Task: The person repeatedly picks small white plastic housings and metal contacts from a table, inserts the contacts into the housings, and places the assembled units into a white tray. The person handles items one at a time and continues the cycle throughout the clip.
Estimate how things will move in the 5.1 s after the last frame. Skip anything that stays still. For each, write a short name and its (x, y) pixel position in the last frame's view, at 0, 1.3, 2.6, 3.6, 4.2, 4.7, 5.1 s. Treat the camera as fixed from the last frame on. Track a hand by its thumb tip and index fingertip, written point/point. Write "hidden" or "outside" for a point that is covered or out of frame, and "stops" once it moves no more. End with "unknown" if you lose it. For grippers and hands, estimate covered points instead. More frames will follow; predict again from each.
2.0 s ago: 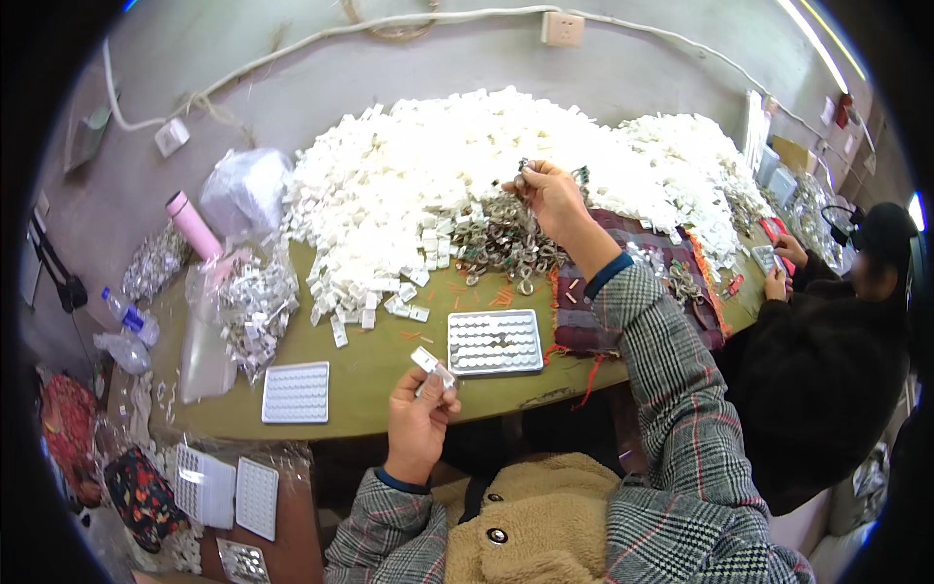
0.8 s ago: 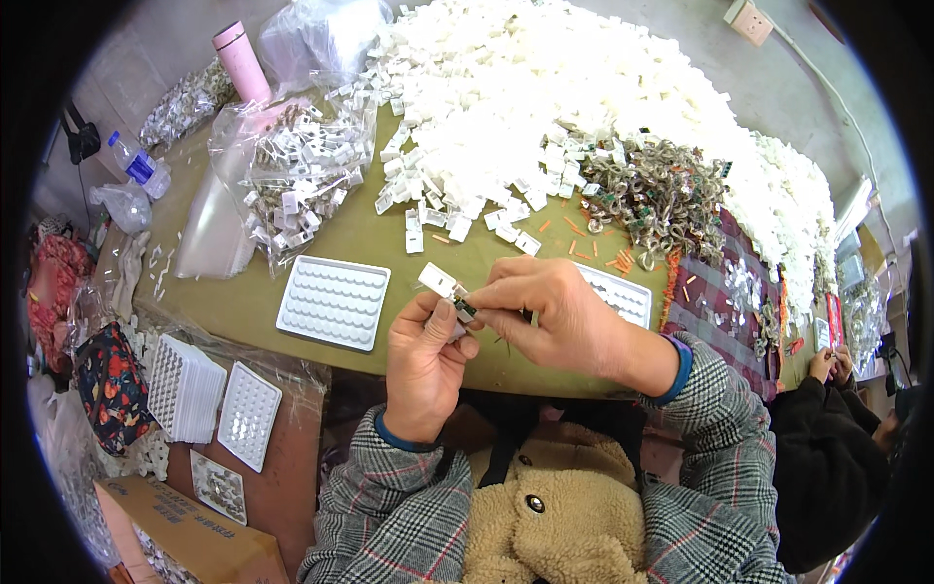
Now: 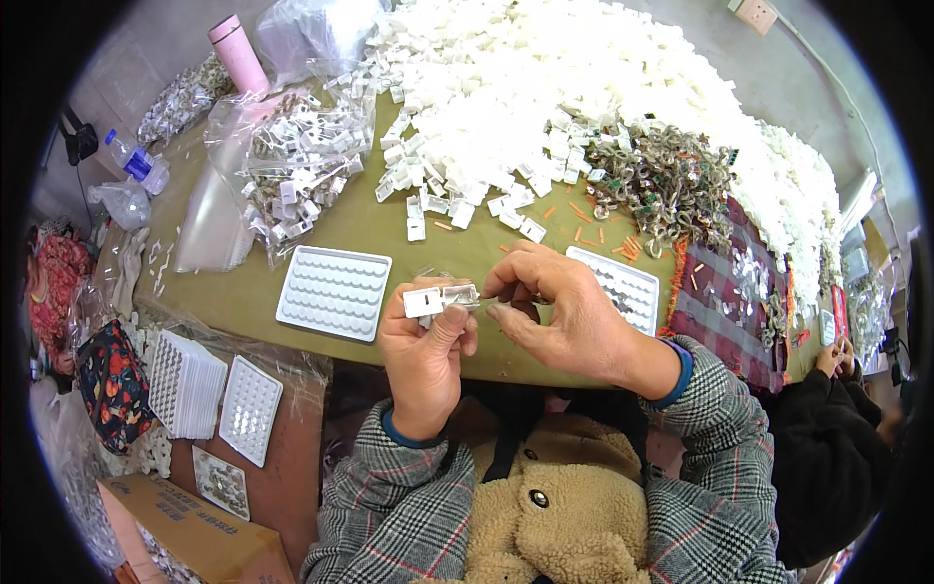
white hinged plastic housing: (441, 299) (488, 279) (556, 341) (558, 332) (576, 365) (563, 358) (554, 352)
coiled wire with small circuit board: (479, 301) (511, 372) (580, 389) (584, 381) (586, 403) (581, 405) (581, 396)
left hand: (453, 304)/(445, 292) (497, 298)/(504, 287) (544, 350)/(561, 335) (543, 343)/(563, 332) (565, 381)/(581, 370) (559, 375)/(570, 367) (552, 363)/(566, 350)
right hand: (497, 313)/(490, 292) (513, 300)/(519, 286) (630, 322)/(634, 312) (633, 327)/(630, 317) (603, 391)/(597, 376) (606, 373)/(609, 351) (626, 316)/(623, 302)

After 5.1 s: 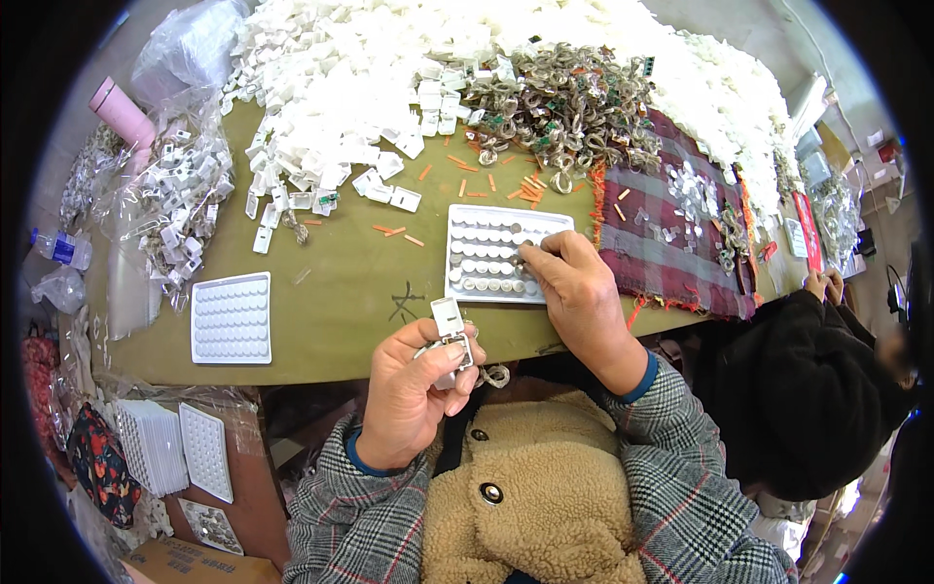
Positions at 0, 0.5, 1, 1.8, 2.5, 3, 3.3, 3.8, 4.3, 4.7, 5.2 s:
white hinged plastic housing: (452, 331) (471, 324) (475, 353) (491, 387) (514, 381) (519, 370) (543, 338) (529, 355) (512, 373) (498, 389) (524, 378)
coiled wire with small circuit board: (495, 375) (501, 375) (506, 397) (514, 434) (545, 391) (543, 394) hidden hidden hidden (520, 407) (546, 393)
left hand: (451, 345)/(467, 326) (461, 342)/(478, 327) (465, 367)/(483, 360) (455, 371)/(489, 372) (495, 367)/(510, 365) (509, 361)/(523, 354) (537, 332)/(547, 323) (505, 337)/(513, 330) (469, 357)/(486, 340) (475, 386)/(498, 362) (504, 372)/(525, 353)
right hand: (542, 268)/(533, 253) (500, 343)/(500, 329) (483, 408)/(486, 376) (497, 414)/(497, 384) (657, 249)/(658, 240) (643, 218)/(641, 211) (667, 209)/(665, 204) (656, 208)/(657, 205) (660, 217)/(660, 213) (526, 379)/(523, 378) (551, 368)/(556, 362)

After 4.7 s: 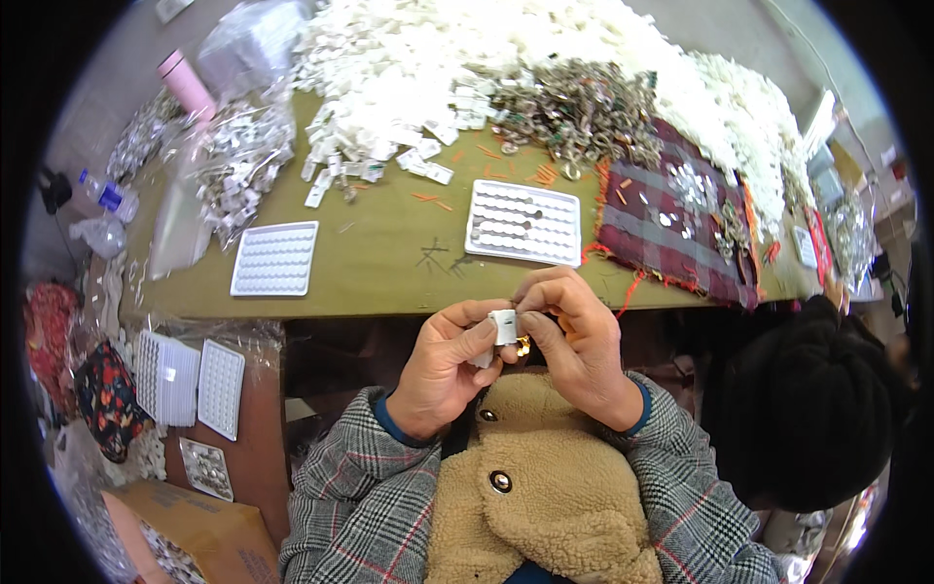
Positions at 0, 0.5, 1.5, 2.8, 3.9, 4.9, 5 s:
white hinged plastic housing: (504, 327) (528, 323) (515, 328) (455, 239) hidden hidden hidden
coiled wire with small circuit board: (522, 346) (547, 339) (531, 346) hidden hidden hidden hidden
coiled wire with small circuit board: (350, 190) (350, 190) (350, 190) (350, 190) hidden (538, 316) (535, 329)
left hand: (483, 320)/(505, 303) (510, 314)/(530, 302) (497, 320)/(516, 309) (445, 239)/(448, 220) (373, 189)/(358, 194) (542, 328)/(545, 301) (545, 337)/(556, 313)
right hand: (529, 319)/(525, 315) (552, 315)/(556, 307) (540, 323)/(542, 317) (560, 315)/(562, 293) (559, 331)/(558, 321) (564, 314)/(550, 305) (560, 322)/(548, 322)

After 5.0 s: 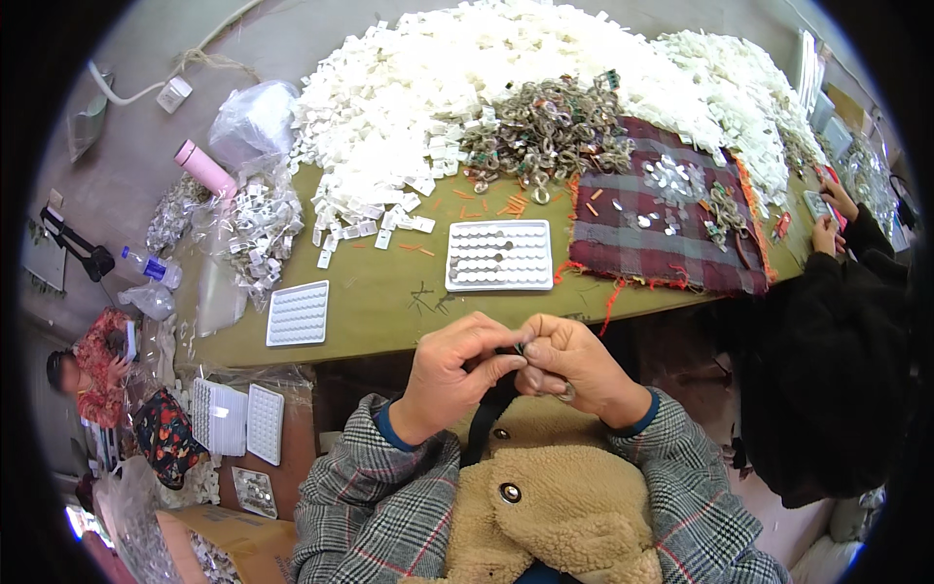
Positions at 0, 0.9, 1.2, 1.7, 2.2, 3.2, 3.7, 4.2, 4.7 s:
white hinged plastic housing: (416, 222) (426, 201) (528, 325) (485, 335) (485, 337) (484, 360) (504, 339) (491, 324) (481, 317)
coiled wire with small circuit board: (522, 350) (574, 354) (540, 346) (516, 347) (502, 354) (511, 360) (513, 366) (524, 358) (520, 352)
left hand: (516, 358)/(521, 335) (419, 226)/(414, 228) (522, 340)/(516, 327) (481, 352)/(489, 335) (476, 348)/(489, 339) (497, 367)/(486, 352) (495, 353)/(509, 343) (477, 334)/(490, 326) (461, 323)/(483, 314)
right hand: (529, 342)/(521, 344) (565, 334)/(565, 331) (531, 345)/(531, 342) (513, 351)/(509, 348) (504, 371)/(499, 353) (521, 361)/(525, 358) (518, 358)/(525, 348) (522, 252)/(524, 242) (523, 254)/(507, 240)

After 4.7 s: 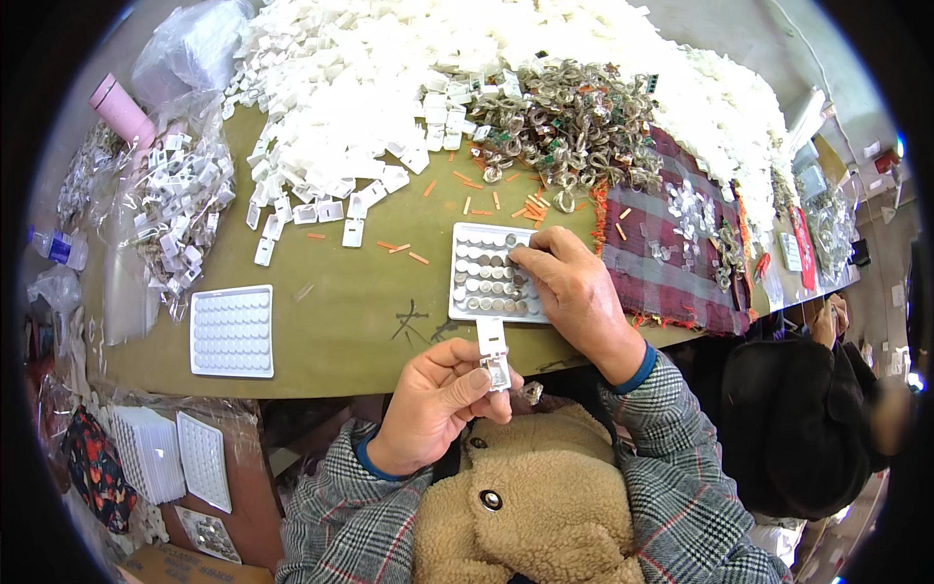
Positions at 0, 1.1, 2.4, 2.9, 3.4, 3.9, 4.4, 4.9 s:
white hinged plastic housing: (495, 355) (513, 373) (508, 373) (521, 402) (524, 419) (529, 407) (529, 388) (527, 401)
coiled wire with small circuit board: (530, 391) (524, 420) (528, 416) (548, 437) (552, 428) (556, 419) (551, 390) hidden
left hand: (476, 367)/(497, 352) (501, 397)/(517, 382) (498, 394)/(514, 381) (519, 417)/(532, 406) (500, 404)/(523, 402) (513, 393)/(527, 390) (520, 381)/(527, 375) (506, 396)/(527, 383)
right hand: (537, 271)/(521, 252) (535, 410)/(532, 397) (527, 396)/(526, 386) (566, 410)/(544, 402) (529, 436)/(537, 417) (612, 355)/(622, 342) (627, 225)/(630, 221) (560, 409)/(552, 393)

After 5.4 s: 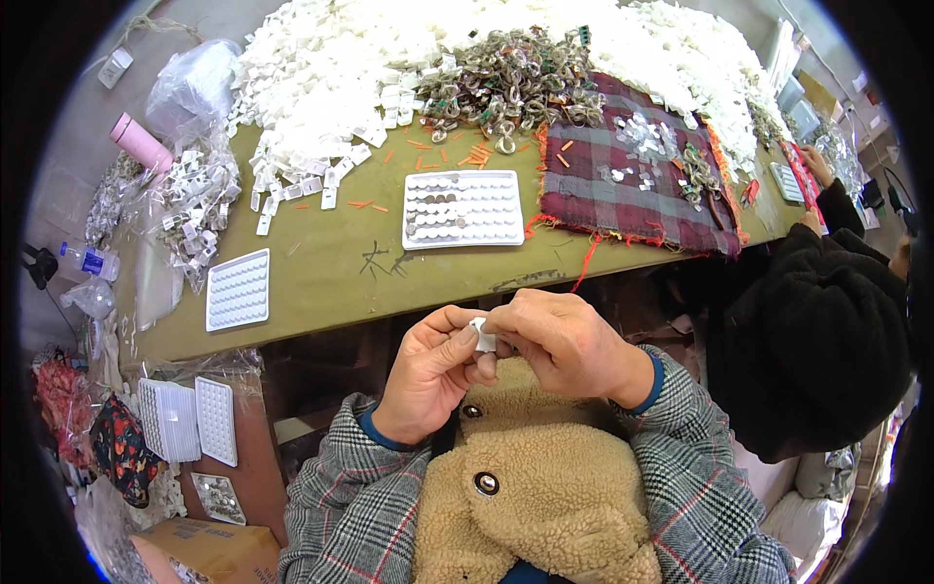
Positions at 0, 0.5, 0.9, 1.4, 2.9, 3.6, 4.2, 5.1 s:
white hinged plastic housing: (483, 336) (482, 327) (446, 306) (360, 292) hidden hidden hidden hidden
white hinged plastic housing: hidden hidden hidden (372, 151) (404, 259) (471, 276) (489, 308) (492, 305)
coiled wire with small circuit board: hidden hidden hidden hidden (550, 119) (543, 259) (520, 332) (514, 337)
left hand: (463, 323)/(485, 321) (469, 323)/(484, 313) (429, 300)/(445, 284) (346, 261)/(374, 265) (398, 268)/(417, 258) (460, 284)/(489, 273) (473, 313)/(510, 309) (497, 326)/(506, 300)
right hand: (515, 348)/(480, 317) (506, 321)/(505, 313) (464, 294)/(455, 286) (392, 153)/(389, 152) (557, 120)/(555, 130) (547, 246)/(544, 247) (535, 315)/(517, 294) (521, 343)/(520, 335)

